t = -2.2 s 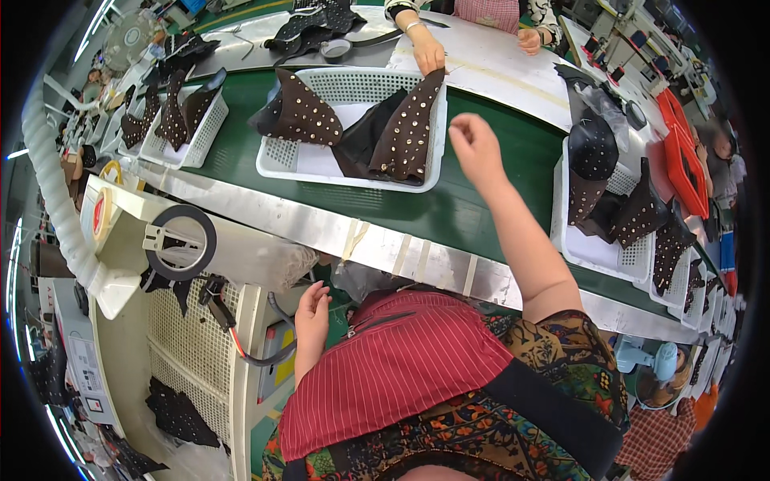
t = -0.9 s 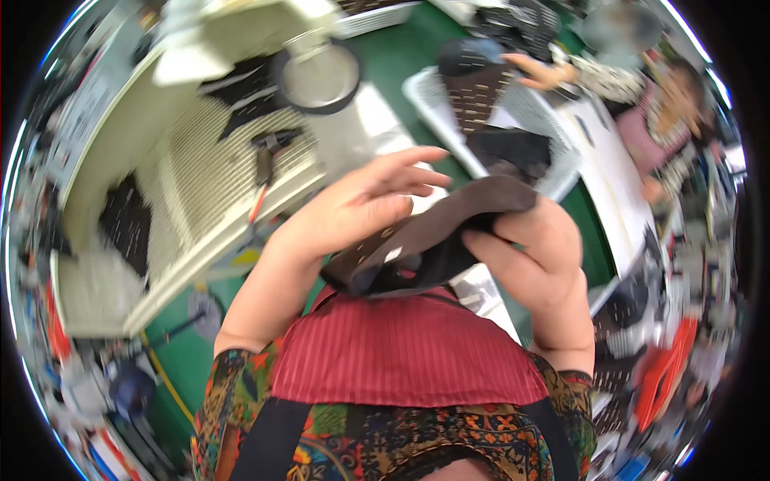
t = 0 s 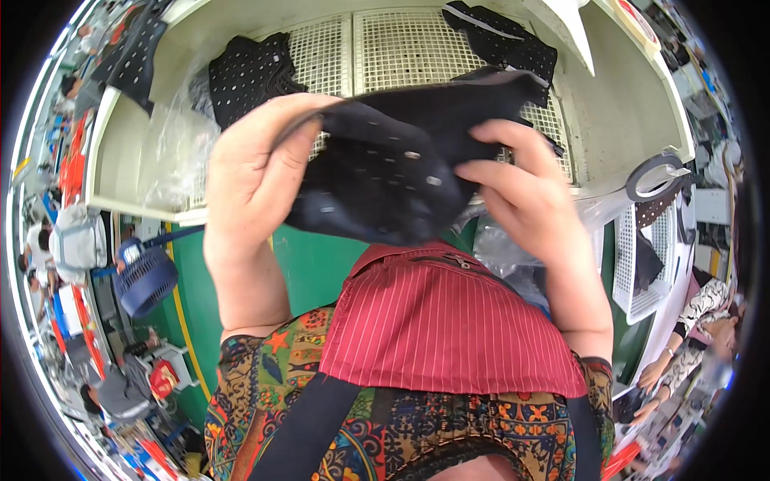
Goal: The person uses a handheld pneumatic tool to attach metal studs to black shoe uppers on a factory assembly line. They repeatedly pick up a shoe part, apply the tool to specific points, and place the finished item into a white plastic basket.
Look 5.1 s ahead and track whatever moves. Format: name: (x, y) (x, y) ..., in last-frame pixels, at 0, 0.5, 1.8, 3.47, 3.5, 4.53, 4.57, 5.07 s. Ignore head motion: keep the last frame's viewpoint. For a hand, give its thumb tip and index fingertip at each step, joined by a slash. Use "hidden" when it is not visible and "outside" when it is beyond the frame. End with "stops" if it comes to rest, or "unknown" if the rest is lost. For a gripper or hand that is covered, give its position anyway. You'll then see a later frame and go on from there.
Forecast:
studded brown and black shoe upper: (403, 156) (365, 126) (366, 121) (461, 125) (501, 129) (681, 275) (674, 273) (661, 213)
black handheld pneumatic tool: (523, 140) (523, 140) (460, 123) (520, 130) stops
white plastic basket: (646, 255) (646, 255) (646, 255) (646, 255) (646, 255) (646, 255) (646, 255) (648, 218)
left hand: (314, 122)/(332, 98) (349, 90)/(352, 92) (353, 77)/(364, 84) (388, 44)/(421, 46) (412, 48)/(445, 51) (695, 212)/(722, 184) (695, 204)/(722, 178) (662, 171)/(679, 153)
right hand: (488, 183)/(474, 169) (469, 148)/(471, 127) (458, 151)/(465, 130) (531, 186)/(528, 169) (545, 200)/(532, 179) (674, 292)/(677, 286) (671, 291)/(672, 289) (612, 274)/(621, 273)

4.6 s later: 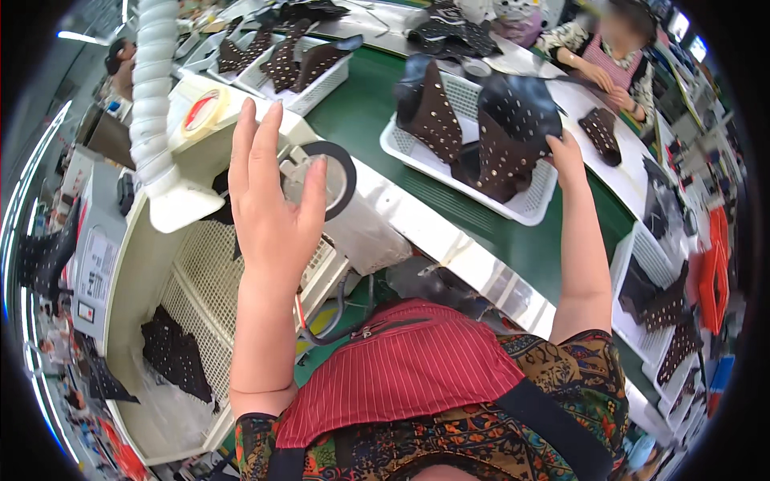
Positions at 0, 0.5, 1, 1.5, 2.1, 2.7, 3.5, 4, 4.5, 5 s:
studded brown and black shoe upper: (515, 135) (440, 126) stops
white plastic basket: (472, 149) (446, 139) (394, 118) (411, 131) stops
left hand: (318, 162)/(280, 108) (314, 168)/(304, 131) (319, 172)/(307, 133) (311, 190)/(299, 152) (364, 321)/(354, 325) (443, 397)/(466, 396) unknown
right hand: (548, 138)/(552, 130) (492, 204)/(502, 189) (427, 181)/(435, 164) (463, 243)/(478, 225) (409, 372)/(410, 368) unknown

